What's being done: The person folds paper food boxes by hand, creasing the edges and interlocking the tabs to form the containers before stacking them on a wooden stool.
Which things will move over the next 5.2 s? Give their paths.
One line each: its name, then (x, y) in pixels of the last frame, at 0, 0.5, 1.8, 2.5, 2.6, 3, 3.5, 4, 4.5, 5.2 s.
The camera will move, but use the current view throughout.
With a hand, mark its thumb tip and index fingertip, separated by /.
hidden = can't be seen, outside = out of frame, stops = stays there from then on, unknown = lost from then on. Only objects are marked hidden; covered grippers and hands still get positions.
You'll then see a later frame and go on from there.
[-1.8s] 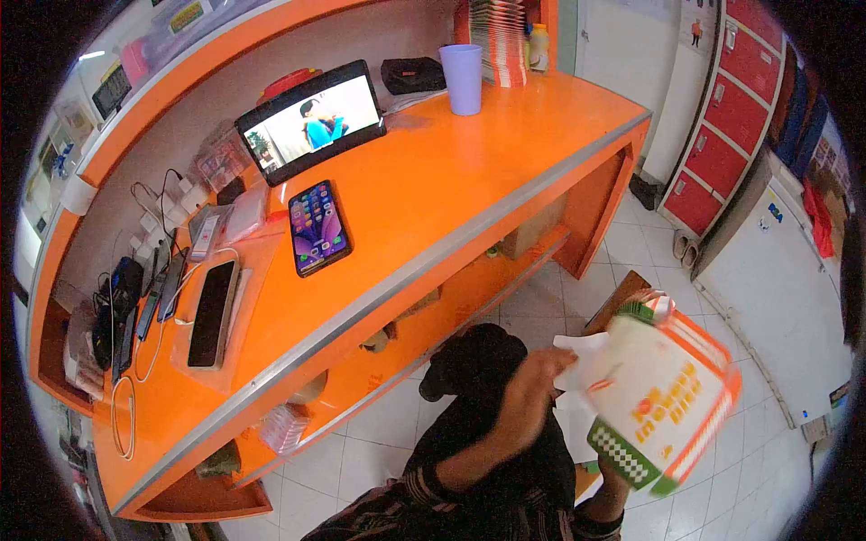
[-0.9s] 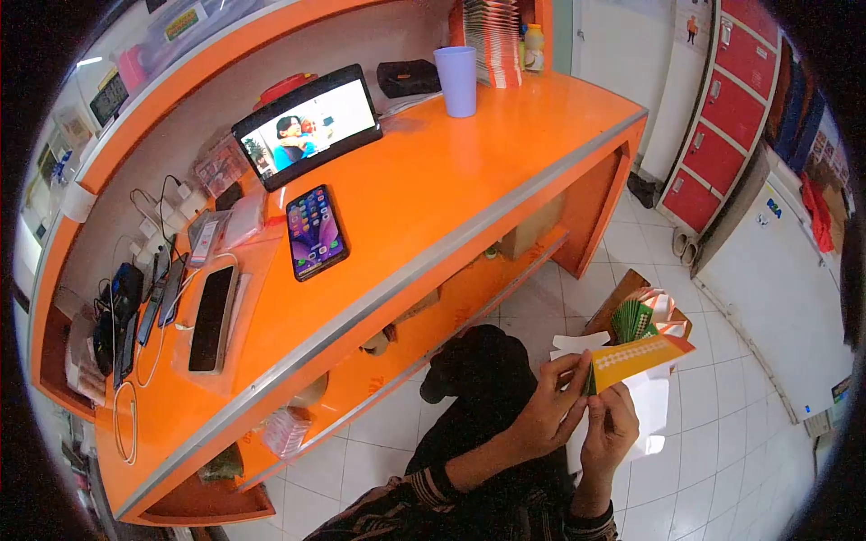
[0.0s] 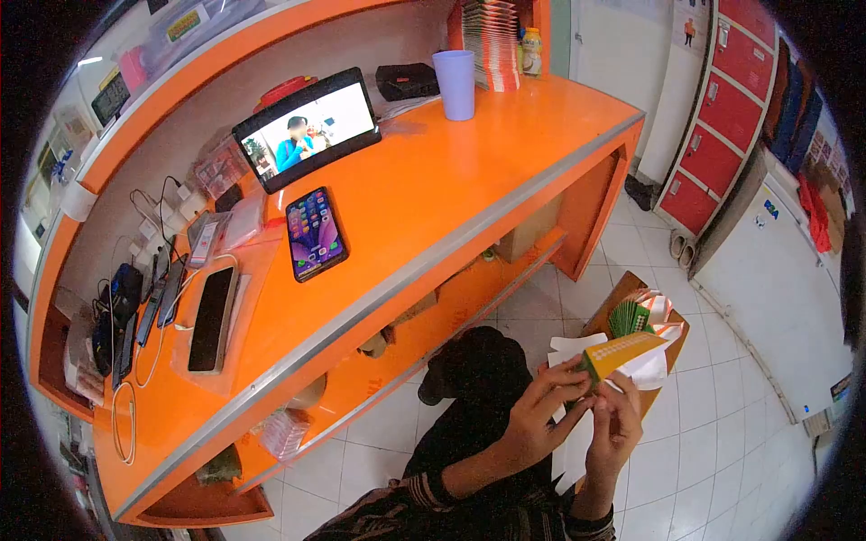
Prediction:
printed paper food box: (616, 372) (575, 413) (546, 391) (556, 375) (559, 376) (559, 354) (577, 393) (575, 414) (575, 375) (588, 371)
left hand: (583, 399)/(583, 386) (559, 365)/(540, 361) (591, 420)/(595, 396) (592, 419)/(599, 397) (594, 422)/(601, 399) (585, 403)/(593, 386) (580, 444)/(578, 433) (566, 386)/(562, 372) (591, 407)/(594, 384) (612, 427)/(623, 394)
right hand: (595, 400)/(598, 390) (633, 392)/(640, 374) (605, 420)/(603, 406) (608, 416)/(611, 405) (611, 417)/(614, 405) (598, 417)/(597, 399) (625, 387)/(633, 367) (598, 404)/(595, 396) (609, 415)/(611, 400) (633, 416)/(633, 406)

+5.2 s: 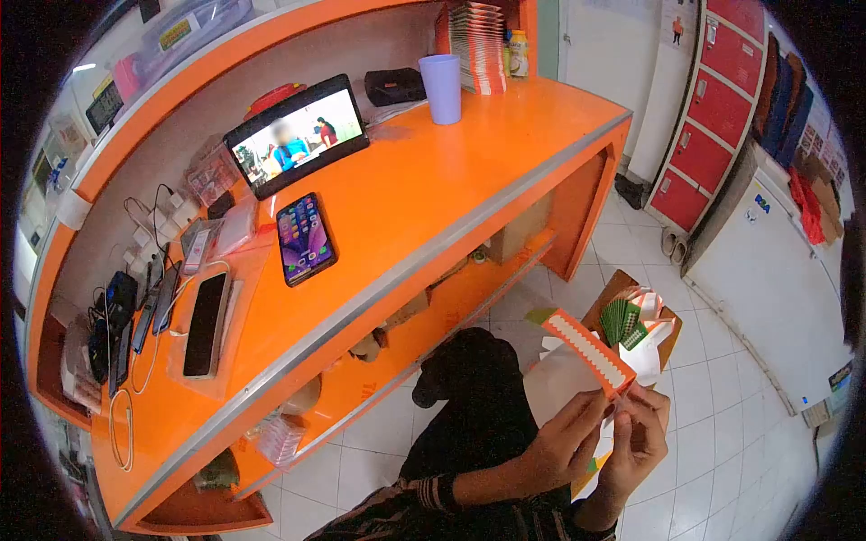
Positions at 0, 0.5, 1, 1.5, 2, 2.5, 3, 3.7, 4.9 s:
printed paper food box: (575, 368) (591, 400) (561, 439) (598, 372) (613, 360) (641, 387) (641, 397) (649, 406) (580, 380)
left hand: (602, 423)/(611, 390) (604, 393)/(596, 362) (579, 389)/(585, 372) (576, 395)/(586, 372) (585, 405)/(603, 381) (591, 413)/(603, 389) (593, 422)/(607, 400) (609, 426)/(620, 404) (568, 316)/(559, 318)
right hand: (623, 412)/(622, 401) (612, 405)/(623, 403) (600, 435)/(599, 435) (624, 393)/(630, 383) (641, 393)/(639, 393) (619, 407)/(624, 399) (617, 418)/(622, 413) (628, 423)/(638, 418) (586, 409)/(604, 385)

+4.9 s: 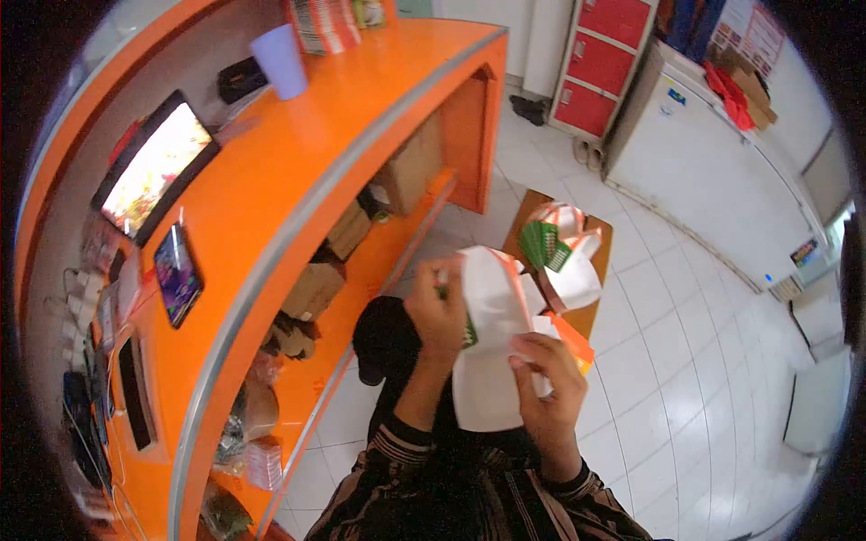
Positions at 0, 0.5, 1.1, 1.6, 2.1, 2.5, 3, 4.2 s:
printed paper food box: (494, 331) (642, 323) (579, 245) (557, 246) stops
printed paper food box: (555, 335) (555, 335) (555, 335) (555, 335) (520, 336) (521, 334) (504, 348) (463, 360)
stack of folded paper food boxes: (553, 242) (562, 226) (557, 224) (543, 242) stops
left hand: (460, 263)/(452, 267) (573, 245)/(562, 222) (564, 245)/(549, 228) (541, 244)/(519, 241) (530, 267)/(512, 263) (495, 313)/(484, 316) (526, 323)/(516, 329) (518, 363)/(510, 344)
right hand: (511, 363)/(523, 332) (616, 307)/(624, 295) (583, 292)/(586, 285) (583, 290)/(583, 257) (528, 362)/(559, 335) (529, 360)/(564, 333) (564, 359)/(558, 322) (561, 351)/(557, 350)

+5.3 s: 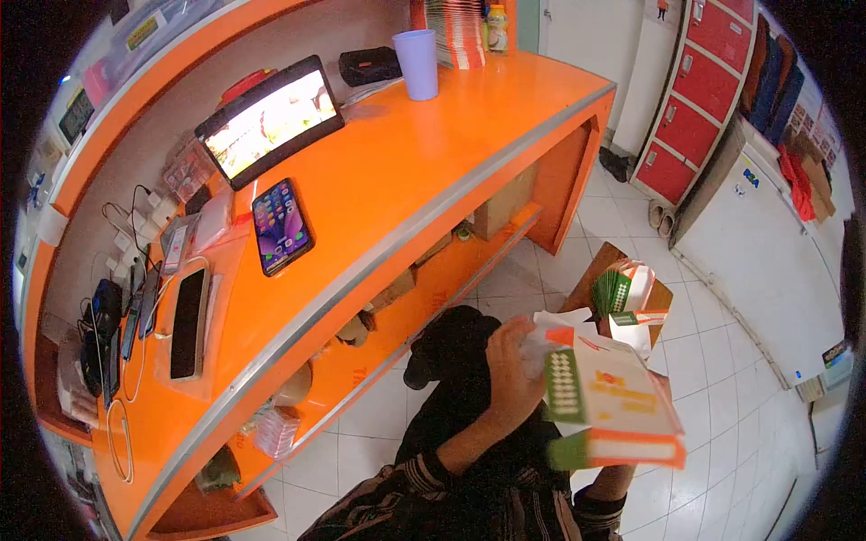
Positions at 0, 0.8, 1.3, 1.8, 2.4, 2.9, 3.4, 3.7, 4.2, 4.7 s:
printed paper food box: (609, 399) (632, 390) (641, 399) (650, 388) (564, 370) (588, 370) (603, 360) (601, 366) (606, 355) (589, 363)
left hand: (552, 354)/(539, 331) (568, 378)/(580, 351) (572, 375)/(578, 357) (576, 392)/(584, 374) (511, 332)/(539, 327) (556, 388)/(581, 360) (564, 377)/(562, 350) (557, 378)/(556, 362) (560, 384)/(559, 370) (559, 371)/(551, 364)
right hand: (610, 388)/(625, 373) (590, 377)/(606, 363) (590, 386)/(608, 371) (593, 395)/(609, 381) (562, 421)/(556, 409) (592, 361)/(595, 348) (572, 380)/(572, 365) (570, 378)/(575, 363) (572, 377)/(576, 367) (566, 383)/(571, 372)

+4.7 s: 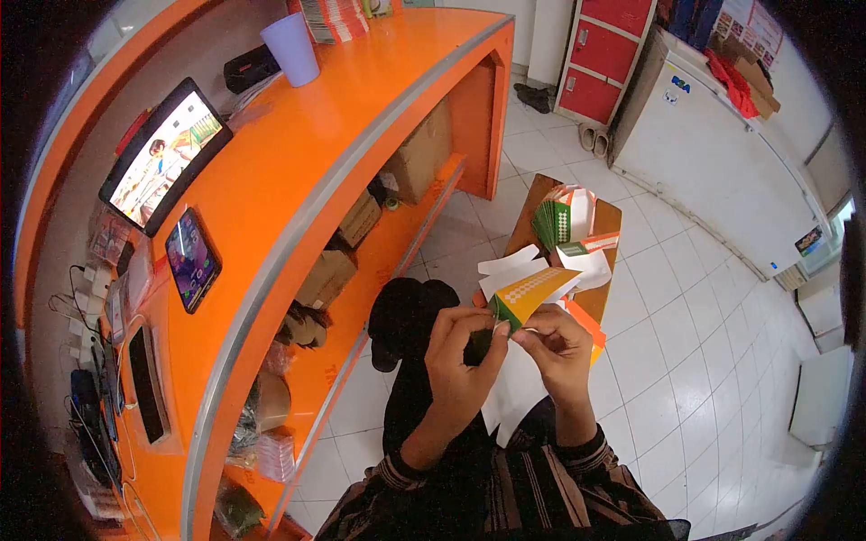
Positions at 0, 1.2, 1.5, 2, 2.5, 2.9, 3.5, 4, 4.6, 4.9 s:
printed paper food box: (534, 308) (535, 300) (544, 320) (534, 301) (542, 321) (496, 360) (492, 347) (459, 321) (474, 316) (464, 285)
left hand: (502, 326)/(490, 321) (501, 337)/(504, 323) (504, 346)/(506, 333) (515, 341)/(511, 327) (501, 327)/(488, 321) (443, 299)/(427, 305) (489, 324)/(485, 310) (508, 340)/(506, 323) (511, 341)/(507, 319) (499, 330)/(490, 303)
right hand: (517, 335)/(519, 323) (519, 334)/(524, 322) (525, 339)/(527, 330) (527, 331)/(533, 319) (508, 336)/(508, 323) (545, 314)/(554, 279) (531, 324)/(528, 311) (533, 341)/(527, 331) (528, 336)/(528, 324) (508, 347)/(506, 324)

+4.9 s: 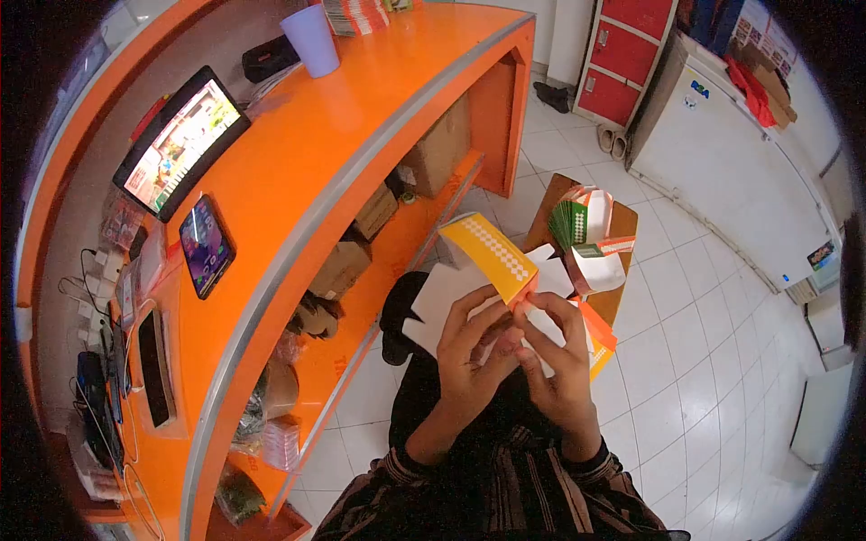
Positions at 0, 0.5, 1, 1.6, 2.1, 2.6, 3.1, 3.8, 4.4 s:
printed paper food box: (480, 281) (501, 340) (496, 349) (477, 325) (463, 323) (469, 328) (497, 374) (555, 304) (565, 290)
left hand: (513, 328)/(506, 300) (498, 389)/(506, 373) (503, 339)/(493, 326) (517, 343)/(510, 325) (515, 361)/(508, 327) (525, 352)/(509, 322) (482, 332)/(473, 297) (523, 342)/(528, 316) (531, 343)/(530, 320)
right hand: (521, 346)/(521, 323) (556, 307)/(550, 294) (541, 332)/(553, 327) (541, 352)/(538, 337) (529, 356)/(532, 342) (530, 349)/(536, 327) (543, 364)/(538, 361) (570, 316)/(568, 307) (549, 329)/(551, 322)

